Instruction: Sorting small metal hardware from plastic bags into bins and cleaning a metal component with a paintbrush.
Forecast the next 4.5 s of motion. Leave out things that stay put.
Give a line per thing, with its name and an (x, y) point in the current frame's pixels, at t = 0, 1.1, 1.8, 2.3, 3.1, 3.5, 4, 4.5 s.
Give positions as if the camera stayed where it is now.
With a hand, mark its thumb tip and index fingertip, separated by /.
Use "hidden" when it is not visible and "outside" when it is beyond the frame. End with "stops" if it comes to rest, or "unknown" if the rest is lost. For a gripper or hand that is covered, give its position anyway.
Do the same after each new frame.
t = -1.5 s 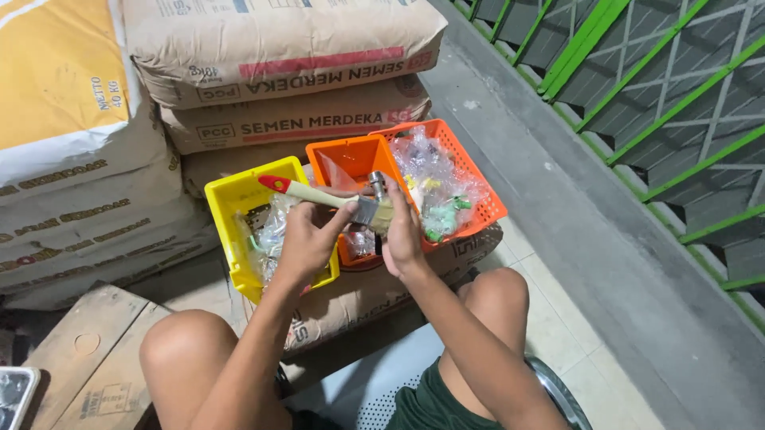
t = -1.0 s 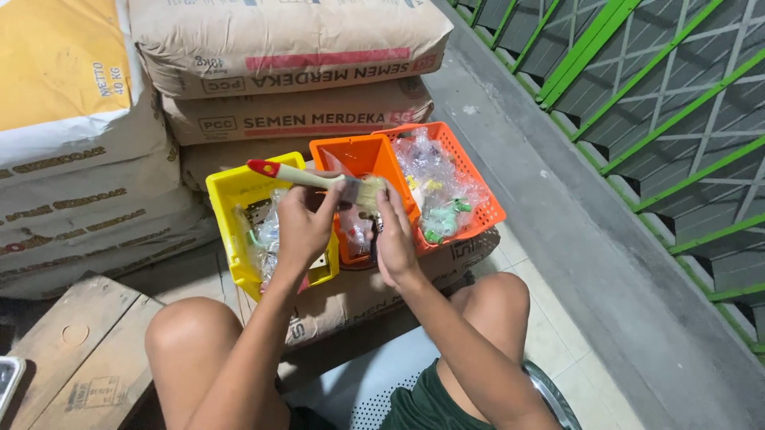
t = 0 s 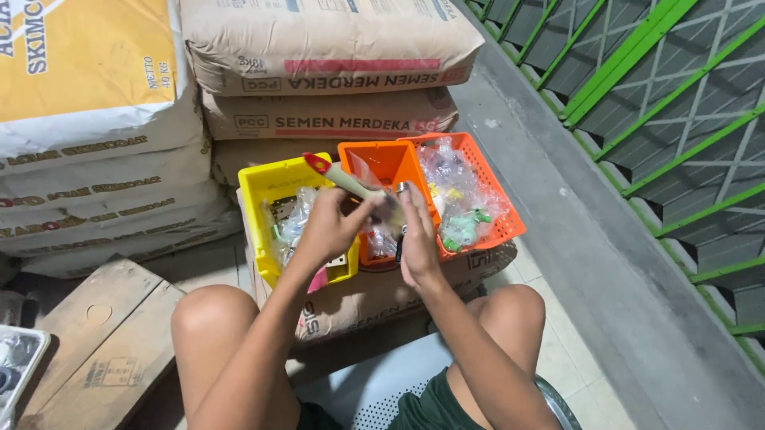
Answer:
cream paintbrush with red tip: (356, 188) (343, 181) (343, 180) (365, 198) (358, 202) (354, 193) (371, 185) (371, 161)
metal faucet with black lever: (403, 213) (403, 225) (403, 216) (414, 204) (416, 209) (421, 213) (417, 208) (419, 214)
left hand: (385, 203)/(384, 198) (370, 186)/(368, 178) (363, 187)/(362, 175) (388, 213)/(390, 197) (378, 213)/(378, 198) (375, 205)/(375, 188) (396, 204)/(393, 183) (395, 182)/(390, 165)
right hand: (406, 195)/(408, 182) (414, 198)/(406, 181) (415, 194)/(404, 185) (430, 189)/(411, 176) (432, 195)/(413, 181) (438, 191)/(416, 175) (434, 197)/(425, 183) (432, 195)/(411, 181)

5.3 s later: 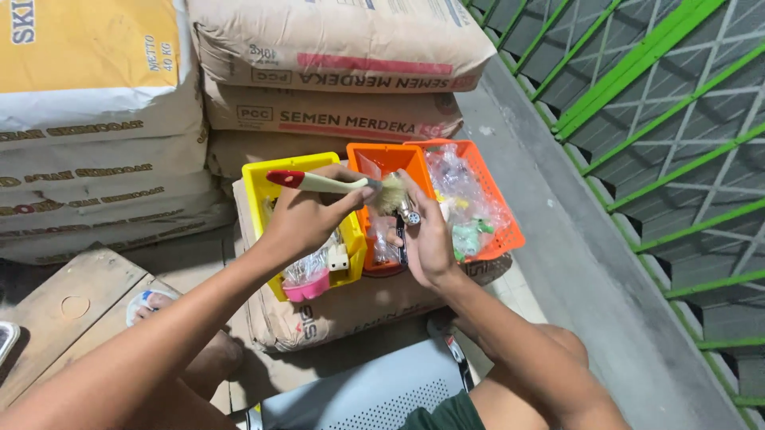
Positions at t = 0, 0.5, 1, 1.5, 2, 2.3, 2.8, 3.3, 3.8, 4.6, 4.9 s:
cream paintbrush with red tip: (337, 186) (348, 220) (340, 191) (364, 209) (338, 184) (324, 170) (328, 174) (340, 187) (322, 174) (303, 151) (331, 174)
metal faucet with black lever: (405, 213) (388, 220) (405, 225) (412, 216) (410, 204) (398, 200) (394, 222) (399, 196) (434, 191) (429, 195) (401, 236)
left hand: (366, 194)/(366, 179) (371, 233)/(370, 218) (364, 202)/(364, 186) (392, 229)/(393, 210) (373, 193)/(371, 180) (355, 177)/(355, 163) (360, 184)/(359, 169) (376, 208)/(376, 187) (361, 182)/(363, 165) (345, 161)/(347, 144) (372, 195)/(373, 174)
right hand: (421, 191)/(399, 171) (408, 209)/(382, 197) (426, 202)/(396, 187) (433, 204)/(405, 187) (410, 187)/(413, 171) (404, 197)/(402, 169) (407, 194)/(394, 175) (415, 193)/(400, 178) (452, 176)/(440, 164) (447, 179)/(430, 164) (404, 209)/(389, 197)

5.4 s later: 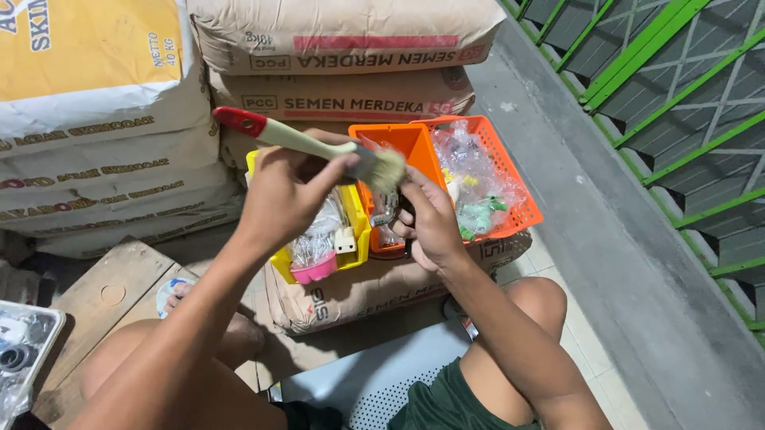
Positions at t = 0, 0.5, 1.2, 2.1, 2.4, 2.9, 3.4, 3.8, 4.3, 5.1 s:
cream paintbrush with red tip: (313, 146) (346, 185) (339, 173) (329, 154) (319, 151) (316, 152) (325, 150) (321, 147) (269, 120) (345, 170)
metal faucet with black lever: (390, 207) (406, 163) (405, 163) (407, 152) (409, 163) (403, 176) (408, 179) (405, 178) (397, 167) (404, 160)
left hand: (354, 164)/(358, 139) (370, 193)/(379, 173) (366, 187)/(372, 166) (365, 165)/(367, 145) (358, 158)/(358, 141) (357, 156)/(358, 141) (362, 155)/(363, 135) (357, 165)/(361, 143) (324, 123)/(324, 104) (374, 177)/(377, 160)
right hand: (403, 178)/(388, 169) (412, 166)/(404, 145) (411, 167)/(404, 153) (430, 162)/(435, 151) (414, 174)/(400, 158) (404, 183)/(393, 185) (406, 190)/(398, 198) (400, 184)/(394, 187) (402, 182)/(389, 149) (414, 179)/(410, 135)

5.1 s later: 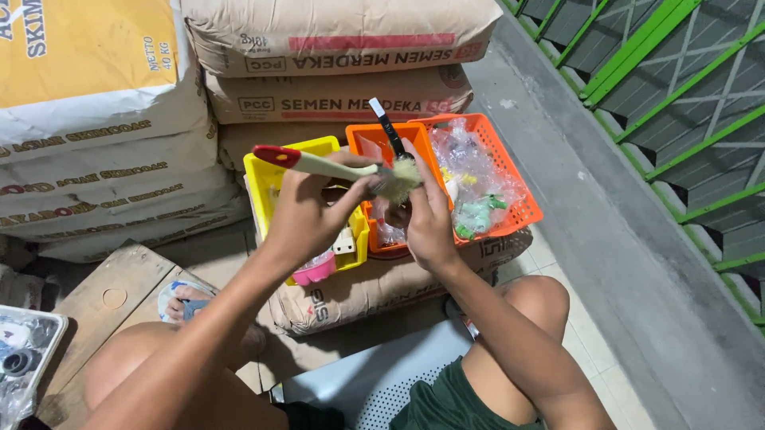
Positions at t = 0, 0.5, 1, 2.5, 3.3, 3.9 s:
cream paintbrush with red tip: (341, 171) (321, 143) (315, 150) (333, 163) (318, 139) (364, 154)
metal faucet with black lever: (400, 159) (413, 168) (408, 162) (393, 167) (399, 155) (384, 203)
left hand: (370, 177)/(373, 160) (358, 151)/(359, 131) (356, 158)/(357, 142) (369, 183)/(374, 159) (342, 144)/(347, 140) (384, 166)/(391, 156)
right hand: (411, 178)/(407, 134) (411, 182)/(412, 205) (409, 187)/(392, 175) (414, 184)/(389, 164) (410, 182)/(397, 162) (410, 180)/(368, 190)

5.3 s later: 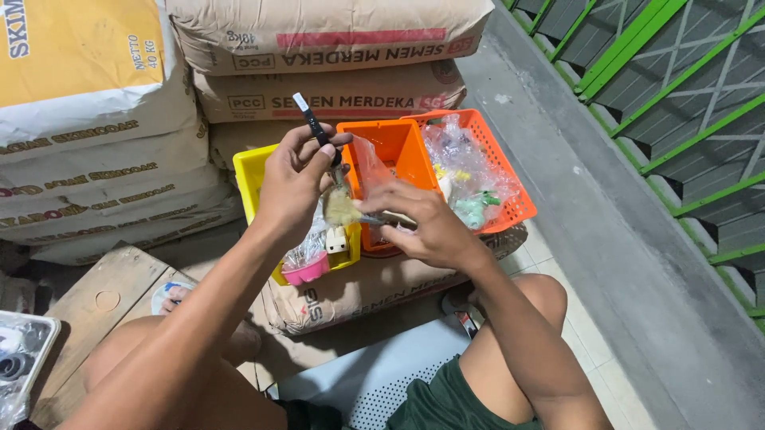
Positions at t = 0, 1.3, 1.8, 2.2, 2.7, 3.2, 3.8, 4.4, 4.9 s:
cream paintbrush with red tip: (388, 219) (479, 374) (475, 297) (473, 249) (471, 201) (448, 144) (429, 205) (414, 225) (507, 322)
metal faucet with black lever: (331, 159) (329, 159) (341, 163) (354, 173) (366, 148) (330, 156) (337, 168) (341, 174) (345, 187)
left hand: (334, 152)/(333, 126) (324, 140)/(332, 123) (336, 148)/(345, 121) (355, 157)/(374, 146) (363, 125)/(383, 127) (326, 130)/(343, 137) (332, 142)/(345, 146) (332, 165)/(347, 171) (337, 163)/(350, 173)
right hand: (380, 218)/(357, 204) (461, 312)/(453, 349) unknown

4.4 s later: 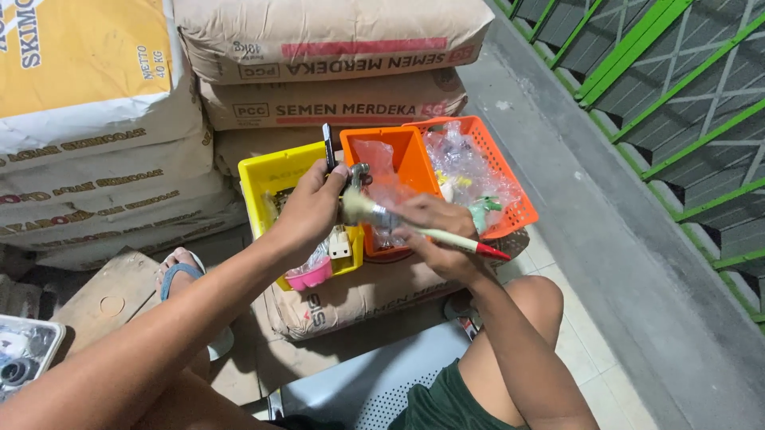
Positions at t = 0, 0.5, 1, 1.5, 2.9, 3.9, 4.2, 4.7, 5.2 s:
cream paintbrush with red tip: (421, 229) (516, 324) (465, 345) (388, 378) (451, 227) (440, 222) (458, 221) (421, 206) (419, 202)
metal faucet with black lever: (348, 179) (352, 192) (347, 191) (340, 185) (354, 197) (361, 190) (361, 195) (352, 181) (357, 162)
clear plastic hardware bag: (382, 189) (382, 189) (382, 189) (382, 189) (382, 189) (382, 189) (382, 189) (382, 189) (400, 186)
left hand: (339, 170)/(353, 176) (344, 169)/(356, 179) (339, 170)/(354, 175) (335, 165)/(348, 171) (350, 169)/(366, 182) (373, 170)/(385, 175) (367, 180)/(379, 192) (354, 165)/(365, 175) (368, 161)/(365, 154)
right hand: (393, 228)/(385, 209) (472, 308)/(454, 326) unknown

